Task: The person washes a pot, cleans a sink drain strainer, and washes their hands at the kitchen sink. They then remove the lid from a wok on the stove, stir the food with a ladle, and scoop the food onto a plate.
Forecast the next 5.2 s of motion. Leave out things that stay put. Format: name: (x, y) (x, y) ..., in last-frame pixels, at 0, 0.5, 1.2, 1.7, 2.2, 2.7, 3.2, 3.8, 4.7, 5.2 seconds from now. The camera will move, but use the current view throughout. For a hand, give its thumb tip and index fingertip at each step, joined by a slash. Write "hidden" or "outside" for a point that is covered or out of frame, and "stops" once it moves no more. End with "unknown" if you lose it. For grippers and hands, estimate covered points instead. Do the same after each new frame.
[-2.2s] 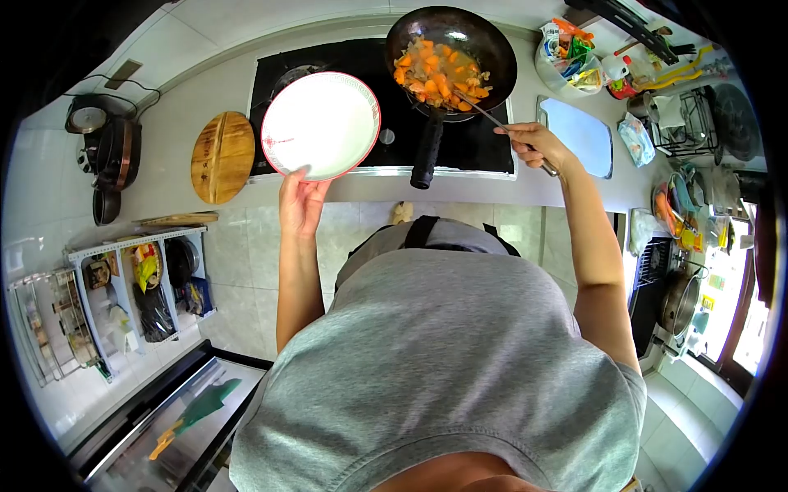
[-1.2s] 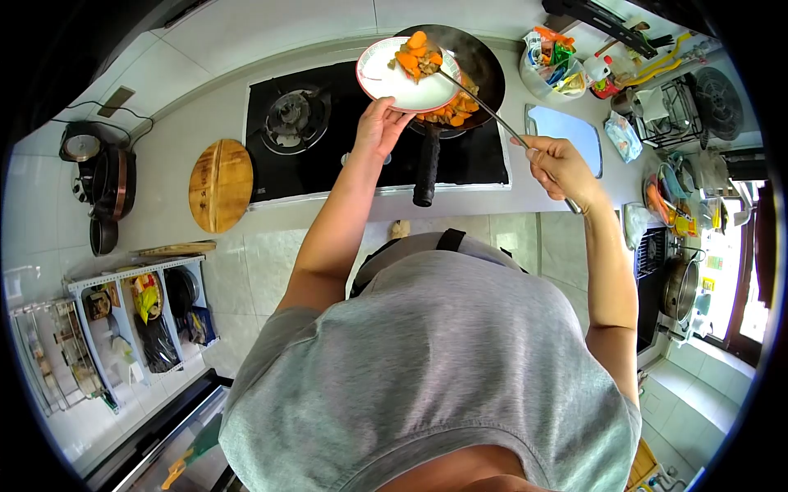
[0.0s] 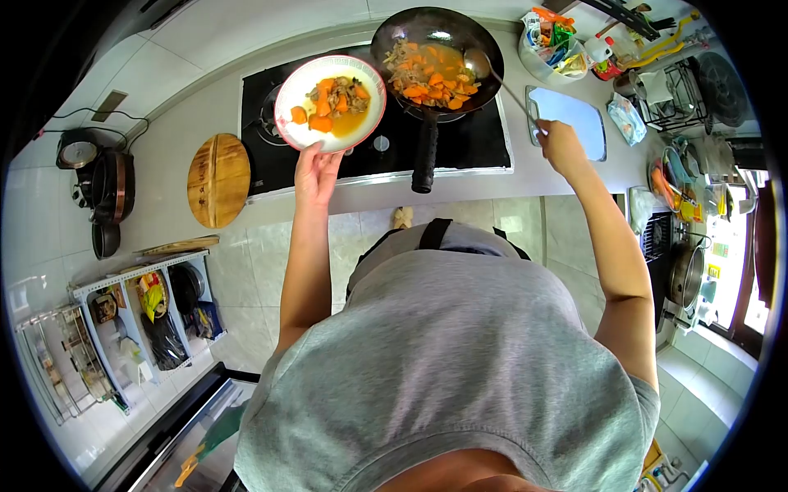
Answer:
white bowl with red rim: (330, 105) (322, 116) (371, 76) (409, 67) (363, 78) (319, 119) (321, 121) (357, 83) (372, 72) (329, 110)
long metal ladle: (513, 97) (468, 117) (503, 93) (492, 90) (513, 84) (481, 109) (465, 115) (493, 90) (513, 80) (509, 105)
left hand: (317, 144)/(321, 130) (310, 159)/(313, 144) (356, 109)/(360, 99) (390, 99)/(395, 88) (346, 116)/(351, 103) (307, 163)/(310, 147) (308, 162)/(311, 147) (339, 118)/(344, 107) (355, 108)/(361, 96) (315, 152)/(317, 138)
right hand: (543, 128)/(540, 121) (495, 135)/(482, 133) (544, 136)/(528, 127) (541, 153)/(535, 128) (539, 128)/(535, 116) (500, 135)/(492, 126) (490, 134)/(477, 131) (534, 132)/(518, 121) (545, 129)/(539, 112) (540, 140)/(533, 131)

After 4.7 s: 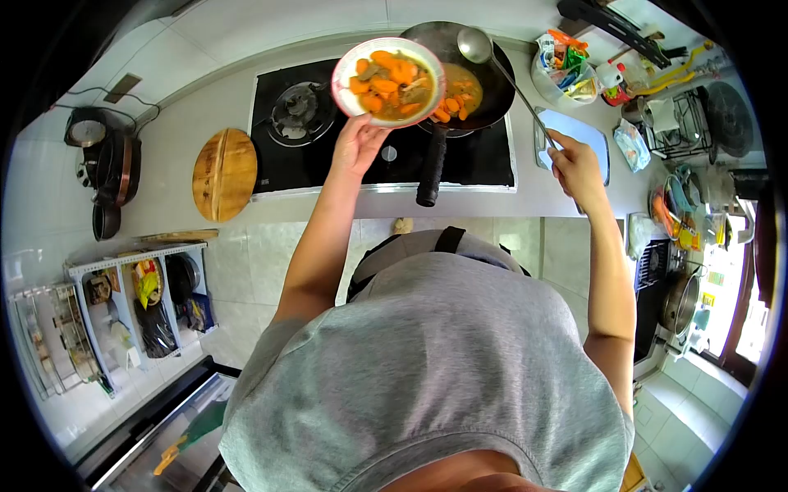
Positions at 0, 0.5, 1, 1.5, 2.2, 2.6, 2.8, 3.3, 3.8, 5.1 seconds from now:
white bowl with red rim: (388, 82) (341, 117) (339, 126) (349, 111) (429, 74) (434, 76) (423, 78) (379, 85) (473, 97) (559, 148)
long metal ladle: (524, 102) (517, 126) (488, 135) (499, 125) (512, 111) (523, 94) (531, 91) (500, 132) (506, 153) (506, 153)
left hand: (367, 117)/(374, 105) (325, 157)/(328, 143) (323, 167)/(327, 152) (330, 149)/(336, 136) (404, 101)/(410, 93) (406, 103)/(415, 95) (394, 108)/(405, 98) (349, 118)/(358, 106) (443, 122)/(453, 114) (551, 235)/(547, 227)
right hand: (551, 153)/(547, 136) (545, 162)/(540, 153) (516, 160)/(505, 156) (526, 152)/(514, 146) (547, 168)/(539, 147) (565, 171)/(562, 139) (560, 168)/(560, 141) (512, 158)/(509, 150) (520, 157)/(516, 146) (586, 170)/(574, 166)

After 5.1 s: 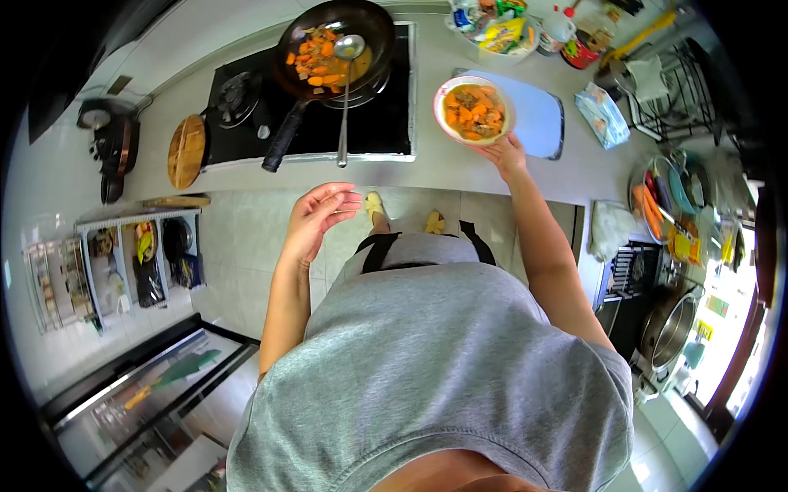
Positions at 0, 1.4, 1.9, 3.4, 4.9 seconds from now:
long metal ladle: (346, 103) (344, 41) (343, 64) (311, 104) (494, 147)
black wok: (335, 50) (301, 53) (294, 53) (292, 54) (359, 59)
left hand: (343, 195)/(354, 188) (288, 139)/(294, 140) (285, 138)/(289, 140) (294, 141)/(290, 142) (322, 165)/(319, 163)
right hand: (502, 132)/(490, 130) (365, 85)/(364, 70) (388, 79)/(377, 64) (338, 120)/(324, 120) (511, 215)/(499, 193)

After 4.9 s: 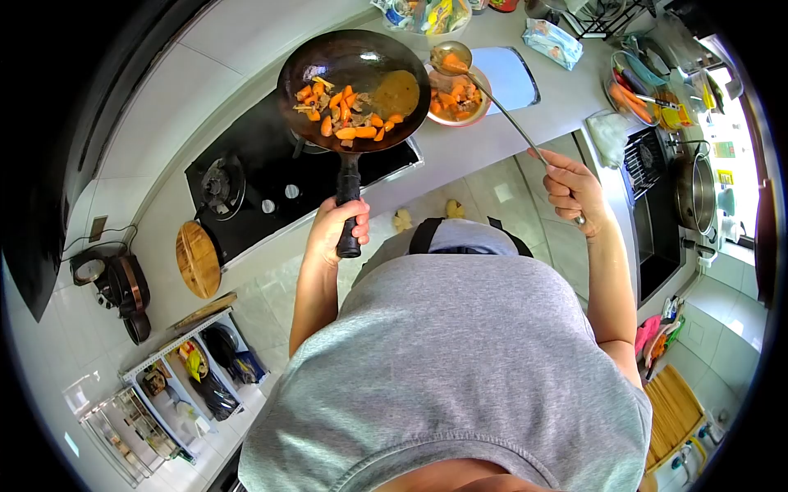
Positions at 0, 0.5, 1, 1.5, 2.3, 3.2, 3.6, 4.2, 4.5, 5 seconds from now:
long metal ladle: (510, 119) (506, 120) (511, 119) (467, 108) (470, 109) (492, 103) (512, 98) (530, 100) (522, 106) (525, 100)
black wok: (353, 91) (371, 87) (383, 81) (394, 77) (413, 73) (426, 75) (449, 66) (473, 70) stops
left hand: (365, 207)/(360, 206) (378, 201)/(371, 201) (384, 194)/(376, 196) unknown
right hand: (552, 170)/(533, 156) (538, 181)/(534, 161) (546, 177)/(541, 151) (531, 162)/(513, 136) (526, 152)/(504, 127) (554, 141)/(527, 115) (572, 130)/(547, 110) (588, 121)/(570, 107) (577, 122)/(557, 112) (584, 115)/(563, 105)

